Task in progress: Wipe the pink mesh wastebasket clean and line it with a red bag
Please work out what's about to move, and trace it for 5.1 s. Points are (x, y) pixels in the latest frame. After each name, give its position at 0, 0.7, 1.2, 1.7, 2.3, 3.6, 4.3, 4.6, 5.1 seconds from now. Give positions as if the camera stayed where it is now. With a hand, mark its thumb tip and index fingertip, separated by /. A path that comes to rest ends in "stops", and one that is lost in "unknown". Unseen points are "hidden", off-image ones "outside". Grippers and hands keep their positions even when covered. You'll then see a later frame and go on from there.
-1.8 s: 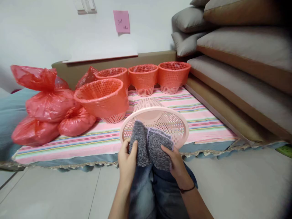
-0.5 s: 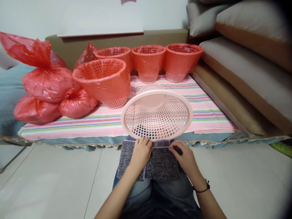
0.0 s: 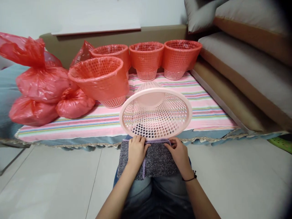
gray cloth with purple trim: (150, 159) (153, 160) (153, 158) (153, 159) (141, 160) (138, 159) (137, 161) (136, 161) (134, 160)
left hand: (149, 144)/(146, 143) (150, 143)/(149, 141) (150, 154)/(144, 154) (143, 153)/(144, 149) (102, 150)/(104, 146) (101, 149)/(102, 146) (102, 153)/(102, 150) (100, 153)/(100, 151) (101, 152)/(102, 149)
right hand: (166, 142)/(168, 140) (173, 142)/(173, 143) (170, 153)/(170, 149) (171, 151)/(176, 152) (177, 160)/(174, 147) (183, 158)/(183, 159) (142, 145)/(141, 146) (143, 144)/(142, 146) (133, 144)/(130, 144)

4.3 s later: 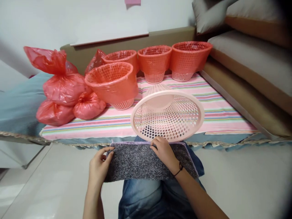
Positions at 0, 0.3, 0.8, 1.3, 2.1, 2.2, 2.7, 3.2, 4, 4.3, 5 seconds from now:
gray cloth with purple trim: (147, 161) (146, 161) (144, 160) (155, 157) (173, 158) (151, 157) (158, 158) (165, 162) (171, 167) (162, 163) (160, 155)
left hand: (114, 151)/(113, 149) (113, 152)/(112, 149) (113, 150)/(114, 148) (112, 151)/(107, 150) (167, 152)/(172, 149) (174, 152)/(177, 149) (179, 152)/(183, 145) (150, 149)/(145, 143) (154, 153)/(155, 146) (150, 140)/(152, 140) (147, 136)/(147, 136)
right hand: (151, 146)/(151, 147) (152, 145)/(151, 146) (143, 144)/(140, 144) (132, 143)/(128, 142) (181, 155)/(181, 153) (181, 154)/(180, 150) (184, 149)/(178, 148) (182, 152)/(185, 154) (188, 156)/(183, 151) (176, 156)/(170, 153) (175, 140)/(170, 136)

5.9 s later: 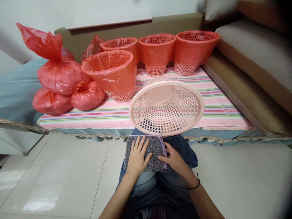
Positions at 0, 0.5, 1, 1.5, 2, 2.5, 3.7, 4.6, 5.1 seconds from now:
gray cloth with purple trim: (150, 153) (144, 149) (140, 152) (141, 153) (147, 152) (131, 152) (144, 153) (154, 157) (139, 154)
left hand: (150, 152)/(149, 139) (159, 165)/(158, 161) (113, 151)/(114, 148) (122, 157)/(122, 153) (137, 165)/(140, 166) (97, 153)/(97, 155) (128, 161)/(128, 158) (152, 156)/(153, 144) (132, 150)/(136, 150)
right hand: (158, 156)/(159, 144) (164, 147)/(162, 148) (160, 150)/(159, 146) (160, 151)/(159, 147) (159, 150)/(158, 144) (160, 150)/(158, 146) (159, 151)/(158, 146) (166, 152)/(164, 143) (139, 154)/(137, 146)

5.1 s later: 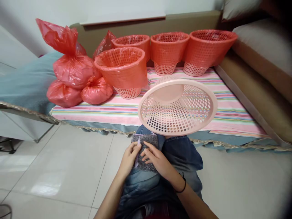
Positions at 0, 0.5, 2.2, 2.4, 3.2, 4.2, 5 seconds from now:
gray cloth with purple trim: (146, 150) (145, 153) (177, 123) (172, 124) (170, 127) (169, 127) (165, 125)
left hand: (139, 145)/(142, 146) (137, 146)/(130, 134) (164, 122)/(162, 123) (153, 112)/(154, 112) (156, 128)/(164, 125) (157, 109)/(157, 111) (159, 118)/(164, 120)
right hand: (146, 149)/(143, 142) (150, 155)/(149, 146) unknown

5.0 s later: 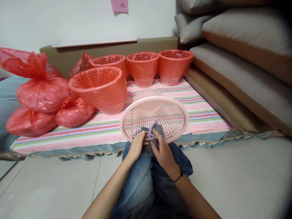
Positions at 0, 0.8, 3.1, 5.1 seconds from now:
gray cloth with purple trim: (151, 139) (151, 140) (147, 131) hidden
left hand: (145, 133)/(149, 133) (144, 152)/(141, 155) (144, 102)/(158, 96) (130, 128)/(130, 120)
right hand: (153, 143)/(152, 137) (154, 165)/(149, 148) (147, 137)/(137, 131) unknown

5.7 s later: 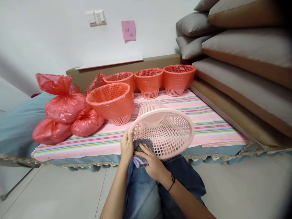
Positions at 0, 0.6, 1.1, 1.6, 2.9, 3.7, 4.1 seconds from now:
gray cloth with purple trim: (142, 152) (152, 153) (148, 141) (146, 132) (160, 123) (153, 153) (158, 157)
pink mesh wastebasket: (160, 130) (160, 133) (166, 131) stops
left hand: (131, 130)/(135, 127) (136, 137)/(133, 130) (141, 139)/(140, 129) (140, 135)/(138, 127) (143, 139)/(140, 130) (141, 137)/(139, 130) (141, 134)/(139, 128)
right hand: (147, 165)/(133, 152) (158, 161)/(146, 150) unknown

